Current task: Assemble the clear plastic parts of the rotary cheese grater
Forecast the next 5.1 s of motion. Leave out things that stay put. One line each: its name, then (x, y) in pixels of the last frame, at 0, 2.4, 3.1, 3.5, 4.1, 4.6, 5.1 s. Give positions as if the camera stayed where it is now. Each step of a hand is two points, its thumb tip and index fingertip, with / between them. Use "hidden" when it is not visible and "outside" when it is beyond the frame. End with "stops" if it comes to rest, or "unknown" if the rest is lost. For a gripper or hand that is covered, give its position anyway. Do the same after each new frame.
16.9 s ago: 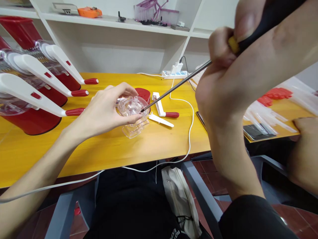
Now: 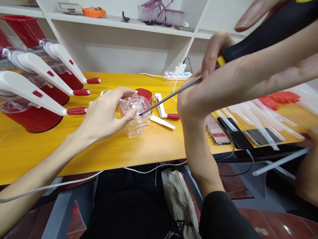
black and yellow screwdriver: hidden (162, 104) (156, 122) (161, 126) stops
clear plastic grater housing: (136, 117) (136, 114) (136, 114) (137, 113) (125, 115) (128, 109) (128, 109)
clear plastic ring plate: (134, 106) (95, 108) (94, 120) (96, 128) (99, 141) (109, 147) (110, 143)
left hand: (137, 110)/(136, 94) (97, 116)/(89, 102) (95, 127)/(87, 114) (95, 137)/(89, 120) (99, 150)/(93, 132) (108, 160)/(104, 139) (105, 154)/(101, 131)

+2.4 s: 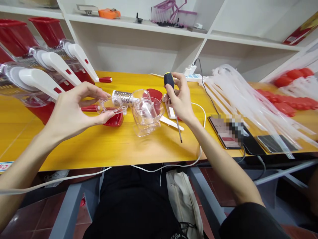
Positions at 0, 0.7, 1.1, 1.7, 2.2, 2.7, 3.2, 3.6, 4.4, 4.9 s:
black and yellow screwdriver: (173, 105) (165, 122) (170, 127) stops
clear plastic grater housing: (147, 113) (147, 113) (147, 113) (138, 114) (140, 108) stops
clear plastic ring plate: (111, 106) (109, 117) (110, 125) (111, 137) (121, 144) (121, 140) (123, 133) (115, 131) (111, 125) (109, 127)
red hollow food pusher: (114, 119) (114, 119) (114, 119) (114, 119) (114, 119) (114, 119) (112, 118) (106, 131) (111, 131) (111, 132)
left hand: (114, 114)/(106, 99) (109, 124)/(103, 111) (108, 134)/(104, 117) (111, 146)/(107, 129) (119, 156)/(117, 136) (116, 150)/(114, 128) (114, 130)/(112, 103) (110, 140)/(106, 115) (115, 140)/(105, 116) (116, 139)/(105, 119)
right hand: (168, 86)/(170, 77) (153, 121)/(155, 116) (150, 122)/(154, 116) (140, 132)/(137, 111) (149, 145)/(150, 132) (127, 136)/(129, 144) (128, 132)/(128, 139) (120, 132)/(121, 138) (113, 125)/(121, 128) (114, 129)/(123, 131)

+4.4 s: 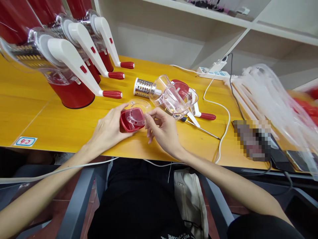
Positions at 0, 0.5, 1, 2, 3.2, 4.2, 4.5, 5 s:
clear plastic ring plate: (136, 114) (133, 116) (132, 117) (130, 112) (127, 115) (128, 116) (130, 110) (131, 110)
red hollow food pusher: (132, 121) (131, 121) (131, 121) (128, 118) (127, 117) (129, 120) (131, 115) (132, 113)
left hand: (135, 131)/(128, 104) (135, 130)/(127, 107) (135, 130)/(126, 104) (135, 123)/(119, 109) (135, 125)/(117, 110) (137, 127)/(127, 111) (138, 122)/(128, 105) (141, 125)/(131, 106)
right hand: (143, 114)/(143, 119) (142, 119)/(144, 123) (142, 122)/(144, 120) (143, 122)/(148, 113) (146, 122)/(144, 107) (142, 123)/(145, 107) (142, 120)/(145, 105) (145, 119)/(144, 109)

